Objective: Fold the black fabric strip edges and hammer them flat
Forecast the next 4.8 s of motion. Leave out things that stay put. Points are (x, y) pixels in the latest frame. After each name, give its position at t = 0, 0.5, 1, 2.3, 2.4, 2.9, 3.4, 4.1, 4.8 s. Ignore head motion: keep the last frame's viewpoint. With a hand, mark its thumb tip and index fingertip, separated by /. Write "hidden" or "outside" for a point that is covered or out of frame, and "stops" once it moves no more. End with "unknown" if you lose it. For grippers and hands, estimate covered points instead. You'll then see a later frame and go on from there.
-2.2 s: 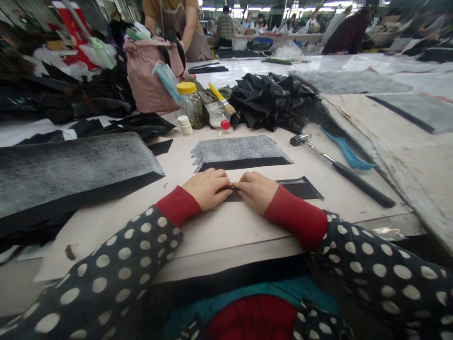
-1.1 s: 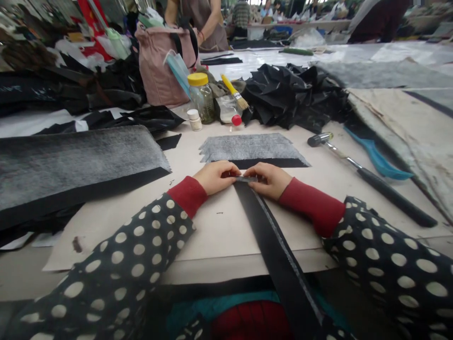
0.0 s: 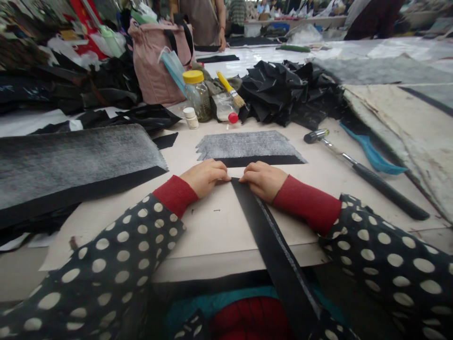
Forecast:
black fabric strip: (274, 247) (276, 249) (274, 249) (276, 249) (276, 249) (277, 250) (277, 249) (277, 250) (271, 225)
left hand: (221, 177)/(228, 183) (238, 184)/(246, 171) (239, 182)/(245, 179) (245, 180)/(245, 181) (245, 180)/(244, 181) (247, 180)/(246, 182) (248, 181)/(246, 181) (250, 182)/(248, 183) (230, 168)/(234, 168)
right hand: (249, 183)/(240, 183) (251, 176)/(242, 176) (257, 179)/(249, 179) (254, 183)/(255, 184) (252, 182)/(255, 184) (254, 176)/(257, 185) (252, 180)/(250, 190) (250, 184)/(257, 191) (285, 164)/(279, 165)

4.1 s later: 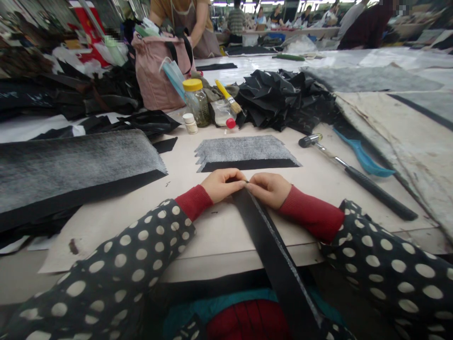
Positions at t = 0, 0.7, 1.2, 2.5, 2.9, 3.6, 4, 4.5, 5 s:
black fabric strip: (273, 250) (268, 227) (264, 207) (266, 207) (268, 212) (247, 193) (243, 189) (248, 192) (248, 193)
mallet with black handle: (349, 169) (349, 169) (349, 167) (277, 186) (433, 208) (399, 265) (398, 268) (396, 268) (404, 246)
left hand: (247, 185)/(245, 186) (228, 172)/(232, 172) (218, 167)/(223, 168) (214, 179)/(212, 174) (238, 179)/(240, 177) (299, 205)/(298, 205) (291, 202)/(302, 201) (297, 206)/(302, 209) (297, 210)/(303, 210)
right hand: (246, 187)/(254, 193) (279, 167)/(274, 169) (360, 190)/(360, 186) (302, 204)/(289, 189) (415, 241)/(392, 217) outside/(419, 274) outside/(413, 279) (449, 324)/(409, 281) outside/(413, 254)

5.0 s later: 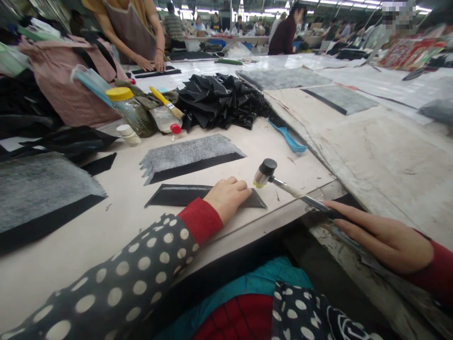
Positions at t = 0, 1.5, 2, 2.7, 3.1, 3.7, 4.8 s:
black fabric strip: (200, 194) (195, 196) (193, 195) (189, 196) (188, 196) (189, 197) (209, 199)
mallet with black handle: (309, 200) (296, 199) (284, 201) (306, 160) (303, 160) stops
left hand: (244, 197)/(251, 195) (239, 200)/(243, 199) (239, 201)/(232, 198) (241, 207)/(237, 193) (240, 208)/(236, 194) (236, 197)/(233, 195) (211, 215)/(219, 205)
right hand: (339, 224)/(319, 204) (327, 217)/(308, 199) (311, 211)/(295, 192) (310, 173)/(306, 158) (251, 202)/(240, 198) (247, 192)/(243, 193) (308, 166)/(298, 157)

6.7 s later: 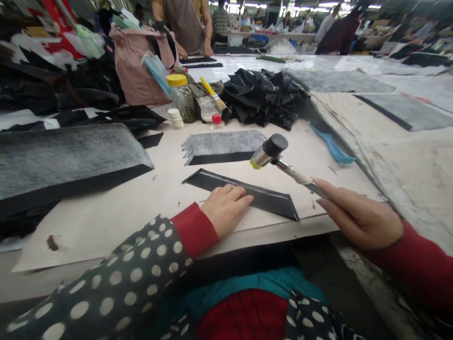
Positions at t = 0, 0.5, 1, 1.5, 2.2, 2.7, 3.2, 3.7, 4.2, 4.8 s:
black fabric strip: (244, 189) (244, 191) (246, 190) (246, 192) (246, 189) (271, 54) hidden hidden hidden hidden
mallet with black handle: (313, 187) (290, 192) (274, 187) (321, 155) (344, 157) stops
black fabric strip with gray backing: (230, 154) (230, 154) (230, 154) (230, 154) (230, 154) (230, 154) (230, 154) (231, 155) (225, 154) (231, 130)
left hand: (245, 206)/(253, 200) (244, 207)/(252, 200) (244, 208)/(253, 201) (244, 207)/(253, 201) (245, 208)/(256, 201) (248, 212)/(258, 210) (249, 210)/(258, 208) (264, 157)/(263, 161) (257, 148)/(258, 151) (229, 124)/(231, 128)
right hand: (316, 210)/(303, 187) (304, 205)/(290, 186) (289, 195)/(276, 178) (327, 165)/(325, 157) (274, 188)/(262, 189) (306, 41)/(298, 38) (273, 129)/(268, 128) (279, 125)/(273, 124) (280, 118)/(273, 119) (255, 151)/(249, 153)

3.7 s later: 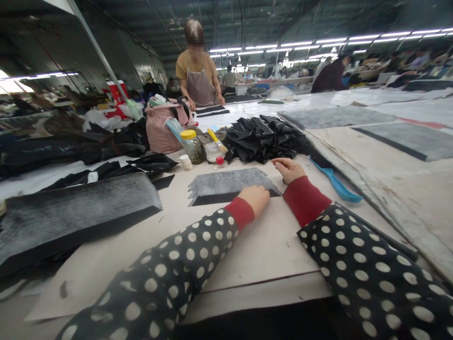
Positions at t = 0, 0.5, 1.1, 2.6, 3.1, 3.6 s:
black fabric strip with gray backing: (232, 193) (228, 192) (233, 169) (232, 215) stops
left hand: (263, 196)/(264, 198) (257, 186)/(259, 188) (229, 166)/(231, 169) (139, 274)/(148, 275) (141, 274)/(148, 279) (142, 275)/(149, 278)
right hand: (276, 163)/(271, 162) (274, 159)/(269, 159) (255, 189)/(251, 189) unknown

